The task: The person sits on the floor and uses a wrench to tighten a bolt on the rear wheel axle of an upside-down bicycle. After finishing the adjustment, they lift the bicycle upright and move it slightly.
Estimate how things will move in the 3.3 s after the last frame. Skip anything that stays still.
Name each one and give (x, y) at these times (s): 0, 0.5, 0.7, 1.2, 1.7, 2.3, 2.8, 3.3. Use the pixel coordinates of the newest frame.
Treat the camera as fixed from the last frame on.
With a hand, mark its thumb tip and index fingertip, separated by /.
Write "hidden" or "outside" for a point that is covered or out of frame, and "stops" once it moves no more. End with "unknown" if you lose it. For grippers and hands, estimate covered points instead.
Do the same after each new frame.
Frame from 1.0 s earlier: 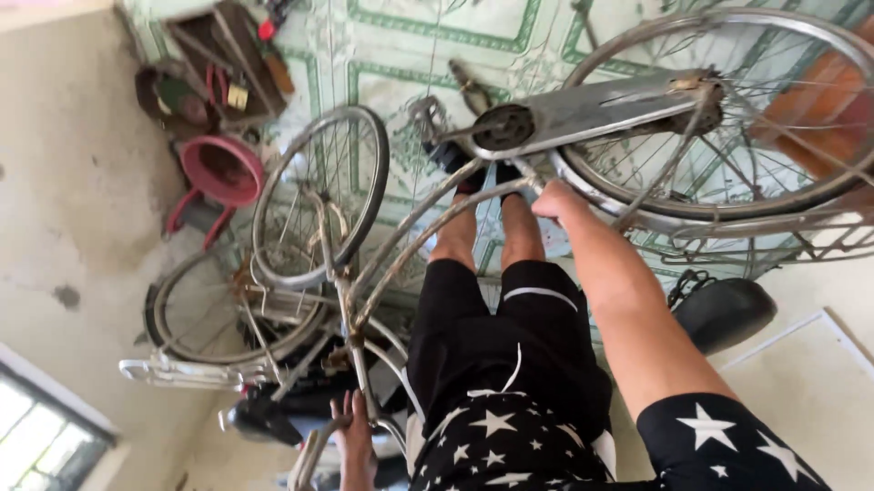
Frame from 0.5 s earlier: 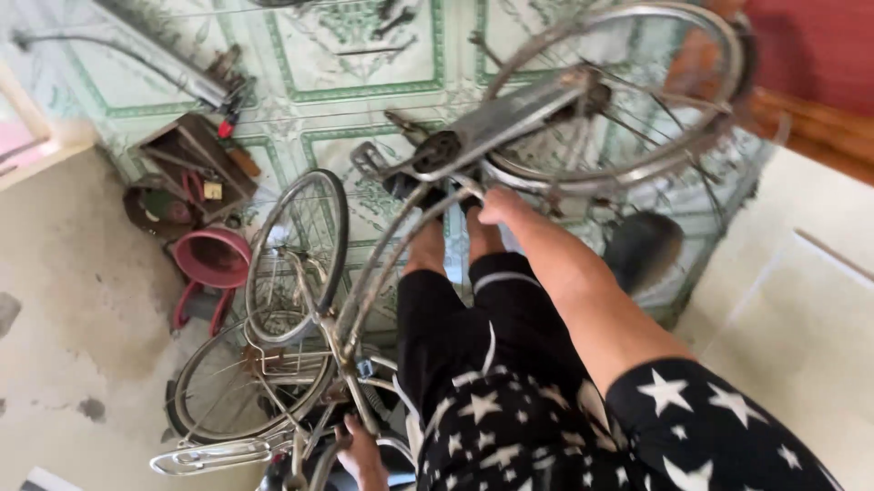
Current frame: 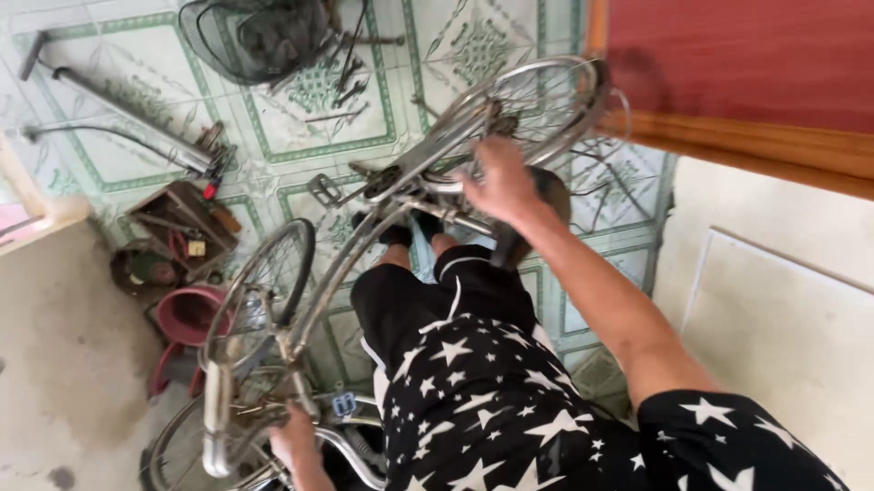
silver step-through bicycle with black saddle: (403, 202) (366, 231) (359, 238) (375, 238) (372, 234) (343, 258) (335, 273) (328, 287)
left hand: (290, 394)/(277, 422) (245, 375)/(237, 389) (236, 378)/(235, 387) (228, 370)/(220, 371) (203, 400)/(199, 398) (170, 476)/(166, 474) (179, 480)/(188, 484) outside
right hand: (460, 175)/(472, 144) (537, 159)/(545, 163) (547, 161)/(542, 149) (560, 161)/(535, 160) (533, 153)/(507, 166) (438, 150)/(411, 155) (445, 169)/(461, 158) (418, 160)/(414, 162)

